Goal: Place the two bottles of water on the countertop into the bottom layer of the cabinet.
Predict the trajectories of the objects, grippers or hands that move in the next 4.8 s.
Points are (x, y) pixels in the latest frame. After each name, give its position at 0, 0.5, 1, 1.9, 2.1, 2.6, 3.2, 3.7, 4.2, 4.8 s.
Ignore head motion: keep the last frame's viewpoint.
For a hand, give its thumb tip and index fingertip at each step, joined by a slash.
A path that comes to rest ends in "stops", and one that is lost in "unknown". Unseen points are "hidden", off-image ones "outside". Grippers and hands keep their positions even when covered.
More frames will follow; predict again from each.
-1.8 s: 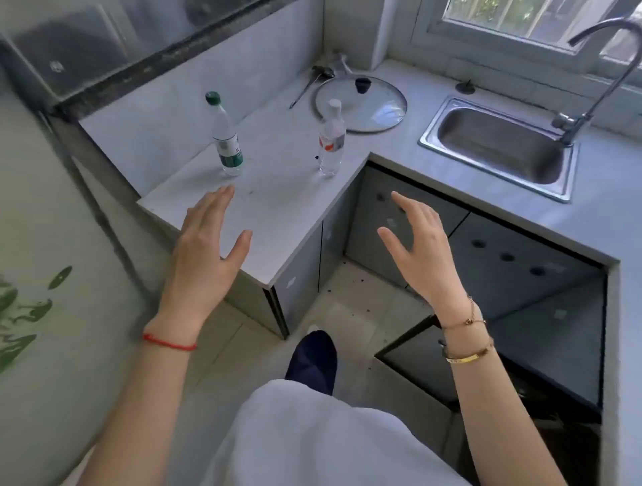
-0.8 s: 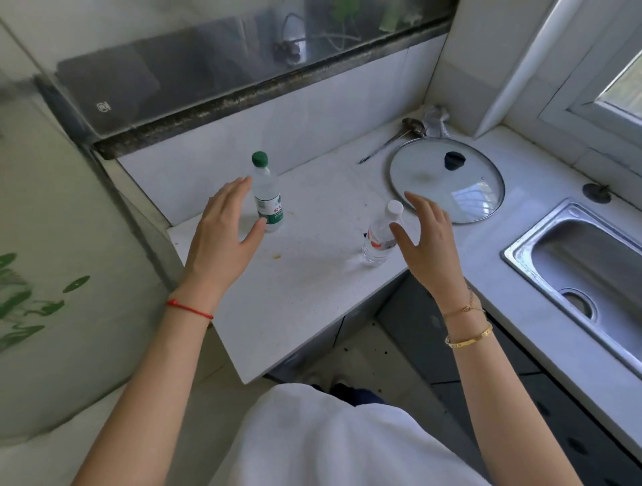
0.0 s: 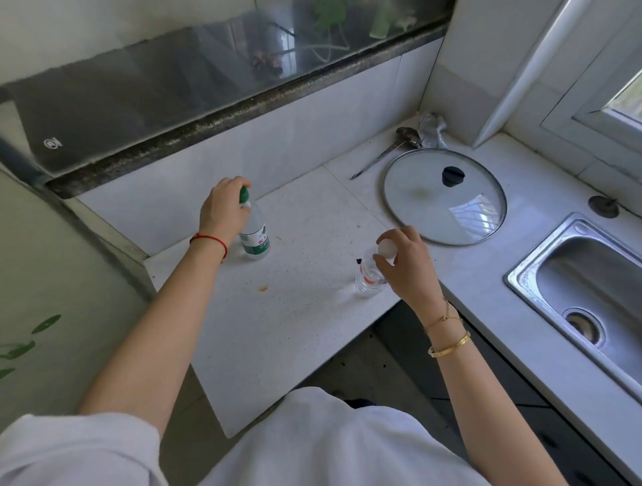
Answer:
green-capped water bottle: (252, 226) (291, 251) (329, 357) outside outside outside outside outside outside outside
white-capped water bottle with red label: (374, 270) (395, 280) (402, 461) outside outside outside outside outside outside outside
left hand: (244, 205)/(247, 185) (286, 235)/(296, 213) (317, 359)/(344, 350) outside outside outside outside outside outside outside
right hand: (376, 256)/(381, 243) (403, 271)/(410, 254) outside/(435, 472) outside outside outside outside outside outside outside

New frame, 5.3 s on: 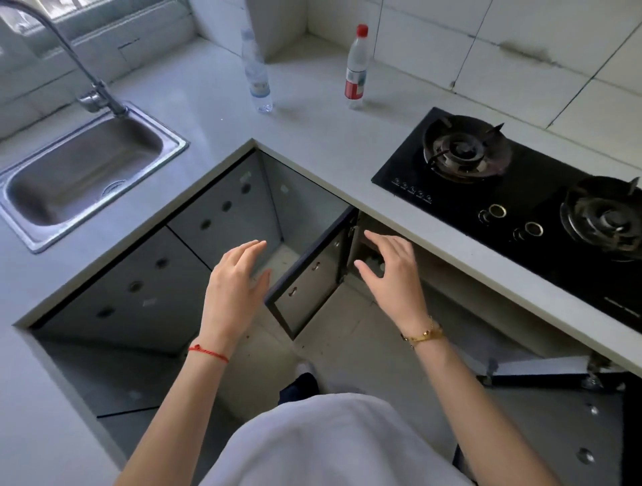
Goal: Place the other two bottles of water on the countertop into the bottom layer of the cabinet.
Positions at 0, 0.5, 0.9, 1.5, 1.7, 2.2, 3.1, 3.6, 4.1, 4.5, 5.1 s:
clear water bottle with pale blue label: (257, 74) (257, 74) (257, 74) (257, 74) (257, 74) (268, 75) (330, 163) (392, 264) (417, 303) (404, 302) (398, 289)
red-capped water bottle: (356, 68) (356, 68) (356, 68) (356, 68) (357, 75) (358, 74) (399, 197) (444, 297) (447, 321) (418, 313) (410, 299)
left hand: (265, 272)/(261, 244) (246, 183)/(240, 156) (268, 100)/(260, 74) (266, 34)/(255, 11) (264, 42)/(254, 22) (263, 47)/(269, 39) (326, 143)/(339, 128) (388, 255)/(408, 240) (412, 298)/(424, 289) (398, 300)/(407, 294) (398, 288)/(402, 280)
right hand: (359, 261)/(368, 232) (337, 178)/(347, 151) (355, 94)/(363, 73) (355, 26)/(358, 10) (359, 35)/(360, 26) (363, 38)/(361, 34) (412, 168)/(412, 154) (467, 286)/(472, 272) (465, 322)/(467, 311) (427, 312)/(428, 305) (415, 298)/(417, 290)

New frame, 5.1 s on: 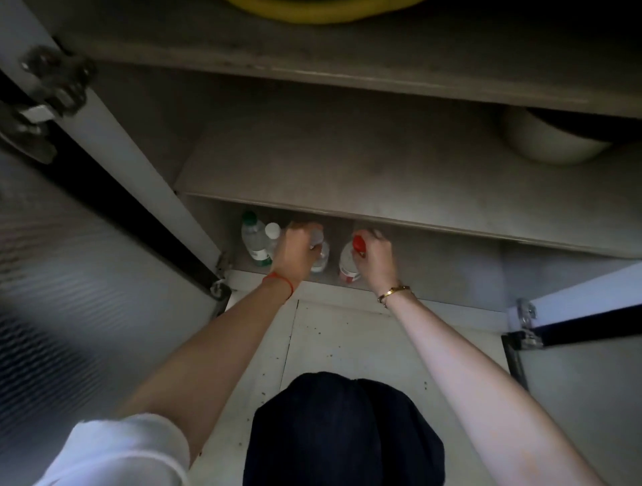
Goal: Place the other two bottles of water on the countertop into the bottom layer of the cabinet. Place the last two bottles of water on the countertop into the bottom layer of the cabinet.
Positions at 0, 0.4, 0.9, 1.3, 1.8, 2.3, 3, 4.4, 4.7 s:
clear water bottle with pale blue label: (318, 253) (322, 254) (348, 262) stops
left hand: (317, 249)/(319, 230) (323, 246)/(322, 230) (320, 259)/(320, 231) (315, 275)/(318, 210) unknown
right hand: (357, 253)/(355, 237) (357, 249)/(358, 235) (363, 269)/(371, 242) (468, 268)/(477, 212) unknown

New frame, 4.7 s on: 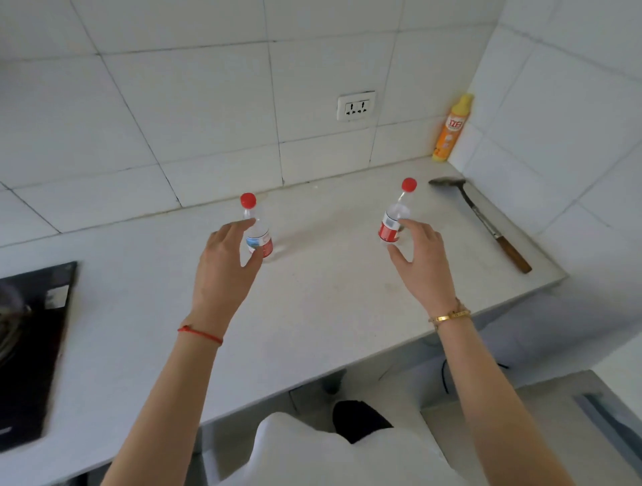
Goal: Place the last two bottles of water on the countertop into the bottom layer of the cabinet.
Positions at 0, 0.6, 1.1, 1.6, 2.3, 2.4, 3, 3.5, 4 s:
red-capped water bottle: (257, 229) (257, 229) (264, 239) (275, 299) outside outside hidden hidden hidden
red-capped water bottle: (396, 213) (396, 213) (392, 215) (365, 278) (381, 465) outside outside outside outside
left hand: (258, 250)/(252, 221) (261, 205)/(256, 188) (255, 219)/(260, 206) (266, 288)/(270, 262) outside outside unknown
right hand: (390, 248)/(399, 225) (406, 187)/(408, 174) (402, 194)/(401, 183) (373, 261)/(370, 242) (396, 482)/(381, 466) outside outside unknown

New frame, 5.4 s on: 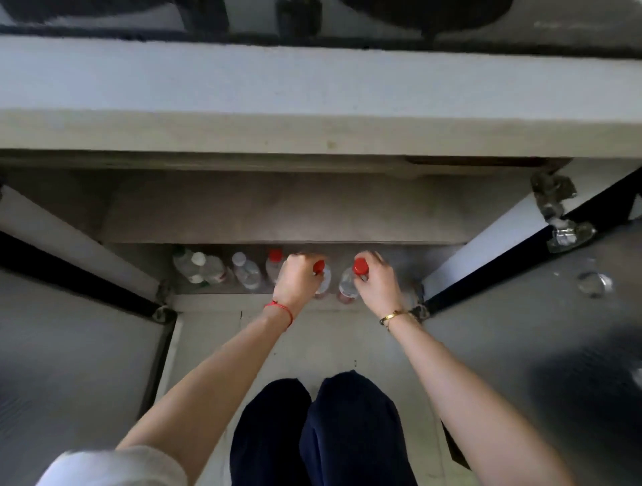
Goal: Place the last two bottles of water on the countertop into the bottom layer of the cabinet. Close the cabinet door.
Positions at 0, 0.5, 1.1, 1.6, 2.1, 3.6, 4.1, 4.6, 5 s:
gray cabinet door with black trim and vents: (70, 351) (70, 351) (70, 351) (70, 351) (70, 351) outside (59, 463) (141, 345) (162, 285)
left hand: (312, 277)/(322, 269) (318, 266)/(329, 255) (319, 268)/(329, 255) (304, 288)/(303, 267) (212, 378)/(198, 353) outside outside (231, 402)/(173, 382) (269, 293)/(243, 260)
right hand: (356, 278)/(357, 264) (348, 266)/(348, 256) (347, 267)/(352, 253) (340, 284)/(349, 265) (272, 339)/(276, 306) unknown

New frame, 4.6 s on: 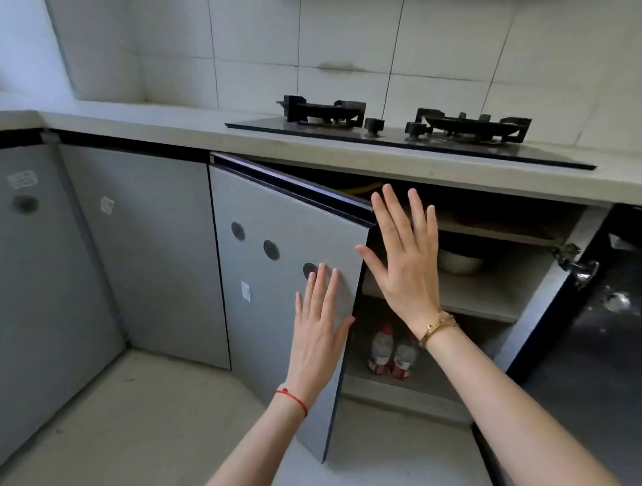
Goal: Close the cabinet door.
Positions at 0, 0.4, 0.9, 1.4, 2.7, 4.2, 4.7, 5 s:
gray cabinet door with black trim and vents: (281, 296) (288, 281) stops
gray cabinet door with black trim and vents: (582, 361) (582, 361) (582, 361) (582, 361) outside (482, 324) (478, 309) (479, 307)
left hand: (351, 313)/(333, 272) (369, 282)/(363, 249) (368, 278)/(365, 246) (431, 293)/(435, 257) outside (383, 300)/(389, 250) (363, 283)/(357, 241) (358, 279)/(354, 240)
right hand: (361, 241)/(382, 196) (392, 220)/(408, 180) (396, 218)/(417, 180) (494, 293)/(545, 254) outside (413, 271)/(424, 238) (398, 252)/(412, 223) (395, 252)/(412, 222)

